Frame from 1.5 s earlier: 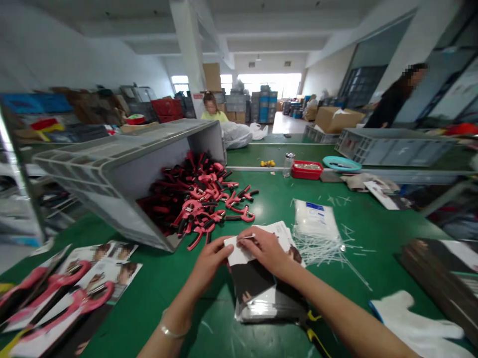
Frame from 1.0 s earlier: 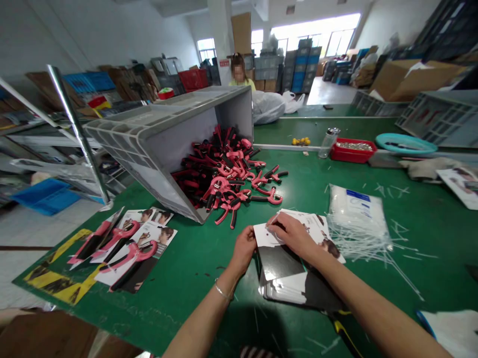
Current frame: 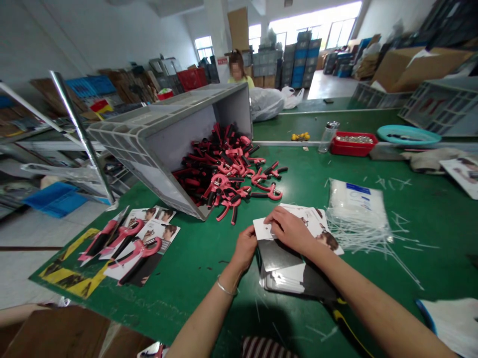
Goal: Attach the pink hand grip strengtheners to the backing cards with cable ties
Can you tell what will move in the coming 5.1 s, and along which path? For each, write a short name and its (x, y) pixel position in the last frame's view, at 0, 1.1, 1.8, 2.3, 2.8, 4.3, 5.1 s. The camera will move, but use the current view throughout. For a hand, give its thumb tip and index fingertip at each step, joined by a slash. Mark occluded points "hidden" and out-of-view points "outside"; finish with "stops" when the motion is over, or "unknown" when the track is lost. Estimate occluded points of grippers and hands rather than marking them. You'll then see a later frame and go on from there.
printed backing card: (276, 246) (296, 237) (300, 240) (300, 240) (300, 240) (300, 240) (299, 236)
pink hand grip strengthener: (267, 192) (267, 192) (273, 174) (309, 216) (292, 218) (298, 232) (300, 228)
white cable tie: (269, 224) (298, 255) (298, 255) (298, 255) (298, 255) (298, 255) (296, 260)
left hand: (267, 233)/(267, 225) (258, 221)/(260, 223) (278, 191)/(273, 193) (302, 225)/(306, 215) (275, 220)/(278, 214) (297, 226)/(299, 226) (309, 247)/(307, 250)
right hand: (274, 222)/(267, 224) (311, 227)/(303, 224) (311, 203)/(303, 202) (316, 213)/(317, 215) (313, 220)/(308, 222) (299, 235)/(298, 239) (299, 226)/(293, 213)

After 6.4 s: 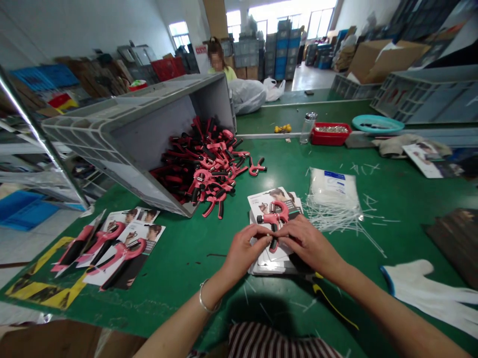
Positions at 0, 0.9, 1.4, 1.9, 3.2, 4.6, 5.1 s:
printed backing card: (272, 225) (274, 224) (274, 224) (275, 223) (277, 212) (259, 221) (271, 213)
pink hand grip strengthener: (276, 220) (278, 219) (278, 219) (279, 219) (272, 207) (258, 215) (272, 209)
yellow-handled cutting pliers: (319, 286) (319, 286) (319, 286) (319, 286) (319, 286) (350, 280) (299, 218)
white cable tie: (273, 236) (276, 240) (276, 240) (276, 239) (260, 220) hidden hidden
left hand: (271, 238)/(273, 237) (273, 240)/(275, 242) (275, 242)/(274, 244) (274, 243)/(278, 246) (259, 228)/(257, 222) (255, 217)/(246, 213) (267, 212)/(263, 205)
right hand: (279, 237)/(276, 238) (281, 241)/(283, 244) (282, 240)/(283, 244) (283, 240)/(283, 244) (272, 227)/(272, 231) (362, 292)/(353, 284) (319, 219)/(293, 202)

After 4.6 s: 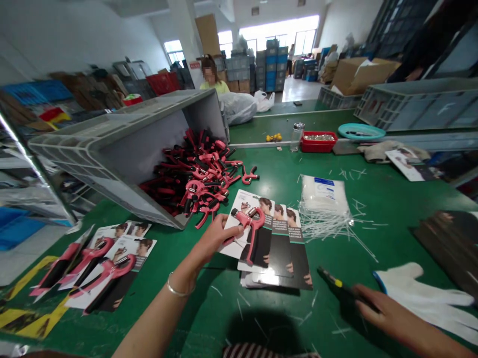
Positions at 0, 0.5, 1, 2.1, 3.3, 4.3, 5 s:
printed backing card: (250, 231) (261, 222) (261, 222) (234, 196) (115, 263) stops
pink hand grip strengthener: (249, 225) (263, 218) (263, 218) (237, 201) (111, 260) stops
yellow-handled cutting pliers: (342, 287) (288, 226) (285, 226) (272, 239) (334, 272) stops
printed backing card: (269, 249) (269, 249) (269, 249) (269, 249) (269, 249) (255, 240) (242, 247)
white cable tie: hidden hidden hidden hidden hidden (298, 186) (258, 220)
left hand: (245, 227)/(238, 223) (257, 222)/(254, 215) (256, 221)/(252, 215) (242, 214)/(235, 205) (205, 236)/(209, 235) (243, 236)/(238, 231) (242, 239)/(241, 232)
right hand: (354, 299)/(346, 291) (308, 227)/(282, 210) (304, 227)/(283, 208) (275, 246)/(270, 217) (318, 224)/(319, 227) (297, 204)/(295, 208) (252, 227)/(254, 228)

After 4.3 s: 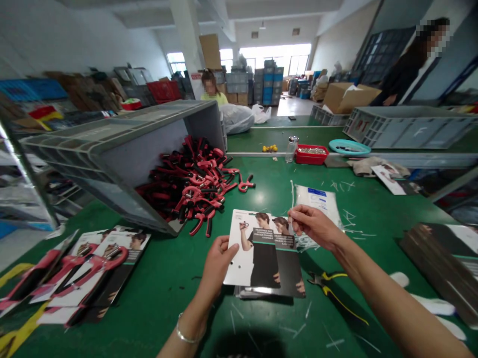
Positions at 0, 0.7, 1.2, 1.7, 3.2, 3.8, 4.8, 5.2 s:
printed backing card: (252, 249) (239, 256) (230, 249) (233, 245) (242, 250) (248, 247) (260, 242) (258, 242)
white cable tie: (293, 197) (255, 229) (253, 231) (251, 230) hidden hidden hidden hidden
white cable tie: hidden hidden hidden hidden hidden hidden (318, 196) (305, 201)
right hand: (292, 214)/(290, 218) (248, 236)/(250, 237) (247, 234)/(245, 236) (243, 239)/(243, 241) (243, 254)/(242, 251) (299, 221)/(296, 221) (324, 189)/(323, 190) (308, 200)/(306, 199)

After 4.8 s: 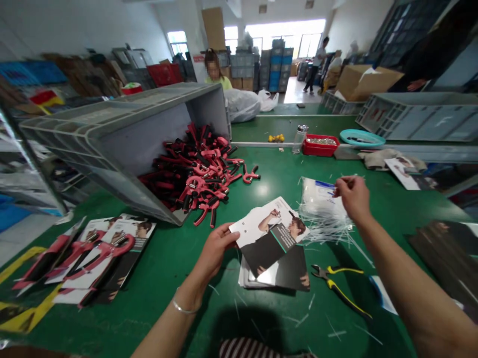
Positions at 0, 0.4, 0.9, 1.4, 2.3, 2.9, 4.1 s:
printed backing card: (267, 236) (266, 236) (265, 249) (251, 245) (251, 240) (251, 242) (279, 247)
white cable tie: (329, 189) (313, 194) (292, 206) (246, 213) (239, 219) (238, 226) (300, 269)
left hand: (240, 233)/(242, 226) (239, 233)/(242, 227) (245, 233)/(248, 225) (236, 228)/(241, 222) (234, 246)/(239, 243) (241, 235)/(238, 226) (215, 221)/(211, 226)
right hand: (335, 182)/(334, 182) (317, 192)/(314, 192) (280, 204)/(282, 203) (245, 215)/(245, 217) (244, 218)/(241, 219) (245, 227)/(240, 227) (292, 223)/(286, 220)

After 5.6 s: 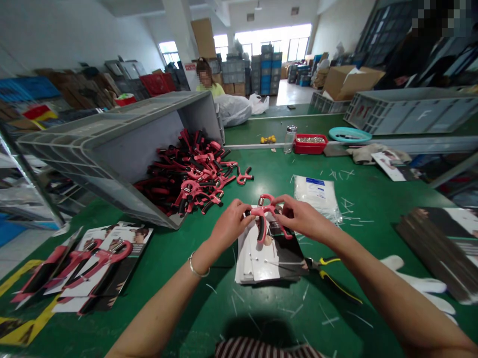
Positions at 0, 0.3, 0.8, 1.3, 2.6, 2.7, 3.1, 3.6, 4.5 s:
printed backing card: (273, 249) (273, 249) (273, 249) (273, 249) (268, 233) (267, 234) (262, 237) (263, 235) (263, 231)
pink hand grip strengthener: (267, 215) (271, 238) (270, 228) (269, 227) (269, 224) (268, 225) (262, 229) (264, 225) (265, 222)
white cable tie: (284, 265) (284, 265) (284, 265) (284, 265) hidden hidden (257, 249) (256, 237) (262, 235)
left hand: (255, 218)/(254, 215) (259, 241)/(257, 237) (272, 217)/(275, 218) (269, 220)/(270, 221) (276, 247)/(278, 249) (272, 253)/(272, 244) (252, 248)/(252, 249) (255, 237)/(258, 239) (262, 239)/(264, 233)
right hand: (275, 218)/(272, 209) (282, 243)/(278, 232) (271, 231)/(270, 234) (271, 227)/(268, 231) (271, 219)/(265, 210) (272, 221)/(266, 215) (267, 257)/(262, 255) (265, 237)/(259, 239) (267, 238)/(264, 237)

